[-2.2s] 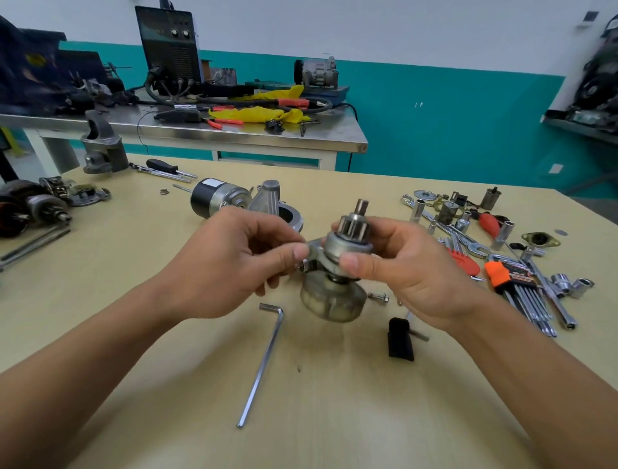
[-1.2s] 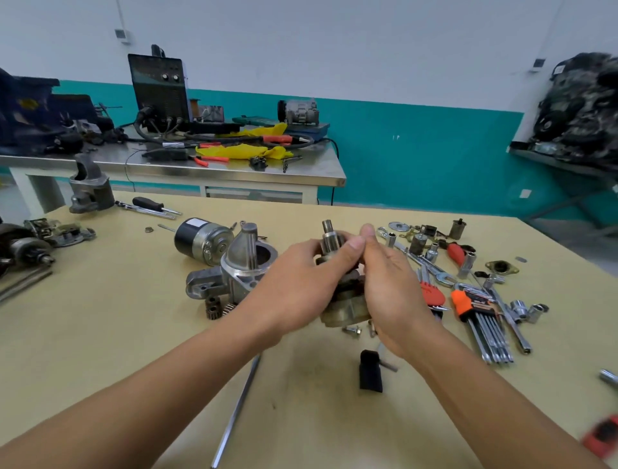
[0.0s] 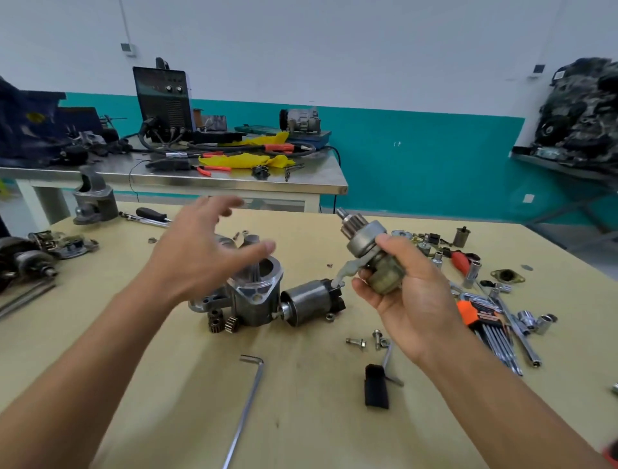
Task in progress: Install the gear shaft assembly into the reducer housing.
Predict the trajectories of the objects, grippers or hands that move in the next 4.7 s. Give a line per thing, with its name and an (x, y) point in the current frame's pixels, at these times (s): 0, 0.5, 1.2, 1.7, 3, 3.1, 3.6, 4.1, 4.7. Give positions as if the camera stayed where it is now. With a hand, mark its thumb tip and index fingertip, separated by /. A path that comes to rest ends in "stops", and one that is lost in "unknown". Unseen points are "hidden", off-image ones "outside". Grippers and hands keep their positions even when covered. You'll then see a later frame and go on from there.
gear shaft assembly with ring gear and fork: (372, 253) (341, 270) (313, 230) (295, 215) (329, 217) (332, 238) (317, 278) (318, 275) (317, 290)
gray metal reducer housing: (251, 290) (233, 260) (247, 261) (226, 262) (274, 249) (280, 266) (291, 328) (300, 314) (297, 326)
left hand: (276, 240)/(245, 199) (243, 217)/(226, 236) (242, 251)/(277, 240) (262, 253)/(292, 246) (255, 234)/(278, 254) (244, 207)/(269, 223) (325, 307)/(313, 230) (332, 328)/(331, 251) (324, 332)/(340, 274)
right hand: (373, 240)/(368, 243) (338, 268)/(341, 264) (279, 241)/(306, 219) (259, 193)/(285, 227) (318, 255)/(307, 190) (321, 273)/(306, 212) (302, 312)/(285, 251) (329, 291)/(314, 237) (322, 305)/(301, 266)

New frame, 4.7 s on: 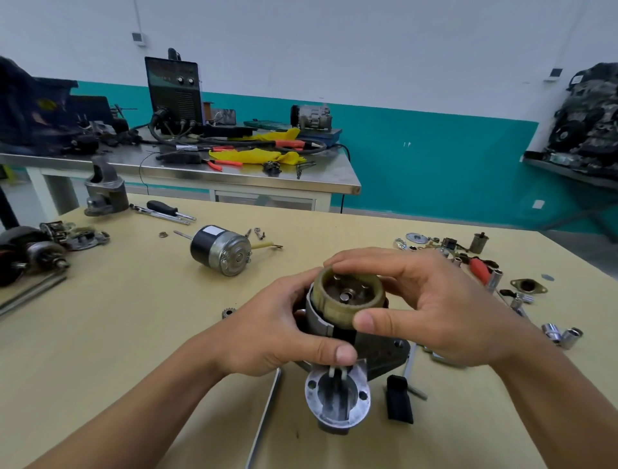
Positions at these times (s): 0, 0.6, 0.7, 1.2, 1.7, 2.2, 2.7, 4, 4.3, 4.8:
gear shaft assembly with ring gear and fork: (346, 298) (345, 316) (346, 317) (354, 319) (354, 314) (346, 313) (341, 304) (341, 295) (339, 295) (333, 293)
gray metal reducer housing: (336, 340) (327, 357) (329, 358) (329, 357) (330, 353) (336, 349) (340, 337) (337, 330) (335, 331) (332, 327)
left hand: (352, 343)/(366, 281) (340, 369)/(358, 289) (343, 370)/(358, 291) (347, 369)/(357, 278) (350, 367)/(356, 276) (346, 363)/(353, 270) (350, 344)/(355, 275) (324, 293)/(357, 285) (320, 275)/(351, 281) (323, 269)/(347, 283)
right hand: (351, 314)/(327, 271) (349, 357)/(327, 287) (350, 355)/(327, 280) (347, 362)/(320, 285) (344, 354)/(331, 284) (356, 340)/(332, 275) (364, 310)/(337, 270) (356, 282)/(334, 302) (355, 291)/(323, 275) (338, 291)/(321, 277)

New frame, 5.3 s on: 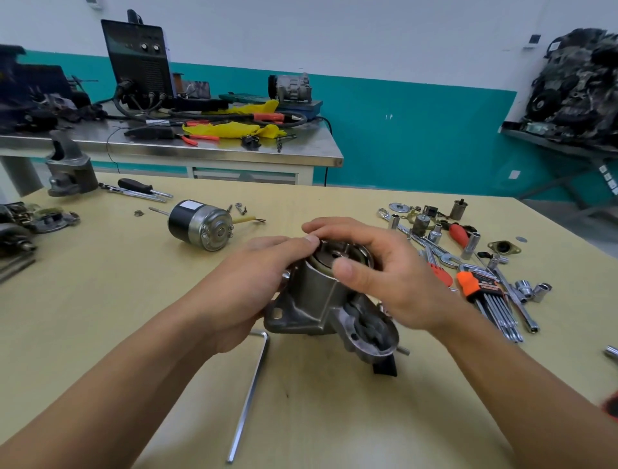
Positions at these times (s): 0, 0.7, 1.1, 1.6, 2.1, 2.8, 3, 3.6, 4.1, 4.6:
gear shaft assembly with ring gear and fork: (336, 254) (327, 257) (325, 259) (324, 259) (324, 260) (327, 274) (312, 269) (360, 260) (353, 276) (354, 272)
gray metal reducer housing: (321, 295) (316, 293) (311, 292) (312, 295) (312, 290) (351, 239) (336, 240) (390, 223) (369, 227) (366, 233)
left hand: (315, 234)/(332, 246) (306, 225)/(329, 239) unknown
right hand: (326, 268)/(308, 238) (336, 292)/(309, 234) (329, 291)/(308, 254) (332, 293)/(310, 236) (331, 298)/(323, 218) (412, 198)/(349, 201) (355, 214)/(340, 219) (433, 186)/(408, 202) (402, 193)/(378, 183) (398, 185)/(362, 193)

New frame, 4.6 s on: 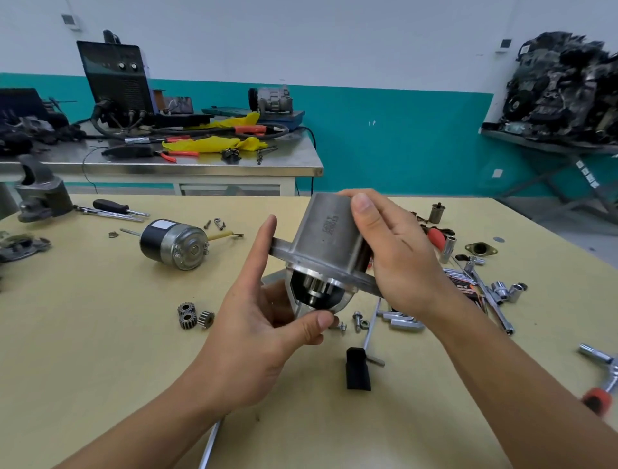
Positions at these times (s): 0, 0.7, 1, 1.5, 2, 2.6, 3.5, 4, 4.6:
gear shaft assembly with ring gear and fork: (317, 288) (290, 250) (275, 275) (280, 282) (278, 284) (278, 286) (304, 304) stops
gray metal reducer housing: (326, 248) (287, 269) (283, 293) (287, 299) (284, 304) (284, 305) (314, 258) stops
left hand: (336, 321)/(274, 212) (298, 306)/(245, 209) (259, 281)/(252, 213) (260, 264)/(274, 235) (256, 256)/(280, 243) (260, 248)/(284, 260) (281, 237)/(306, 264) (283, 236)/(311, 268) (281, 233)/(305, 268)
right hand: (355, 198)/(322, 208) (280, 307)/(318, 161) (346, 211)/(344, 173) (333, 270)/(316, 271) (331, 272)/(315, 272) (330, 274)/(314, 274) (338, 257)/(321, 258) (334, 259)/(316, 265) (334, 261)/(313, 264)

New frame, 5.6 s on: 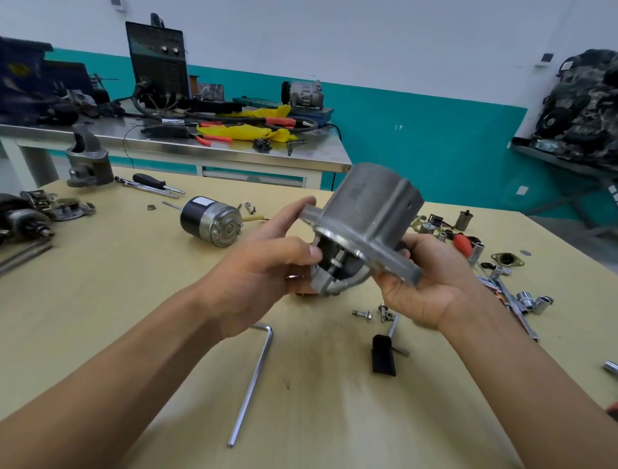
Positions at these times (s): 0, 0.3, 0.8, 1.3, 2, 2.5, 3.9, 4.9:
gear shaft assembly with ring gear and fork: (339, 257) (330, 261) (329, 259) hidden hidden hidden (372, 280) (307, 240)
gray metal reducer housing: (365, 222) (349, 227) (348, 227) (361, 226) (352, 229) (353, 228) (393, 236) (315, 261)
left hand: (325, 267)/(326, 202) (329, 267)/(322, 209) (314, 265)/(328, 223) (338, 264)/(339, 258) (338, 264)/(346, 257) (336, 261)/(340, 247) (361, 258)/(353, 261) (345, 292)/(324, 215)
right hand: (386, 245)/(379, 236) (375, 248)/(374, 238) (376, 247)/(361, 238) (391, 240)/(391, 237) (384, 246)/(387, 244) (387, 246)/(386, 244) (441, 221)/(443, 229) (367, 246)/(352, 255)

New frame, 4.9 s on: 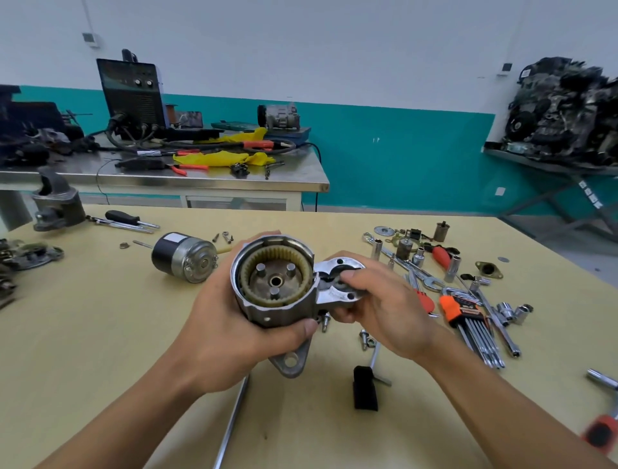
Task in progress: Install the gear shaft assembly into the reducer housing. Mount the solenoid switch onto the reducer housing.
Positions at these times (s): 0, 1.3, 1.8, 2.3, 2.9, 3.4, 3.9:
gear shaft assembly with ring gear and fork: (275, 278) (242, 262) (224, 250) (245, 267) (283, 299) (286, 301) (290, 303)
gray metal reducer housing: (285, 298) (258, 287) (238, 275) (258, 291) (290, 325) (293, 322) (295, 326)
black rubber sealing block: (364, 389) (364, 389) (364, 389) (362, 399) (335, 260) (327, 270) (324, 276)
left hand: (315, 331)/(291, 250) (280, 302)/(257, 217) (265, 285)/(231, 200) (285, 304)/(255, 213) (319, 339)/(302, 251) (324, 337)/(307, 258) (327, 341)/(309, 257)
right hand: (337, 277)/(324, 287) (367, 259)/(365, 273) (333, 297)/(327, 285) (337, 378)/(345, 367) (328, 241)/(324, 269) (324, 257)/(313, 276) (323, 260)/(316, 281)

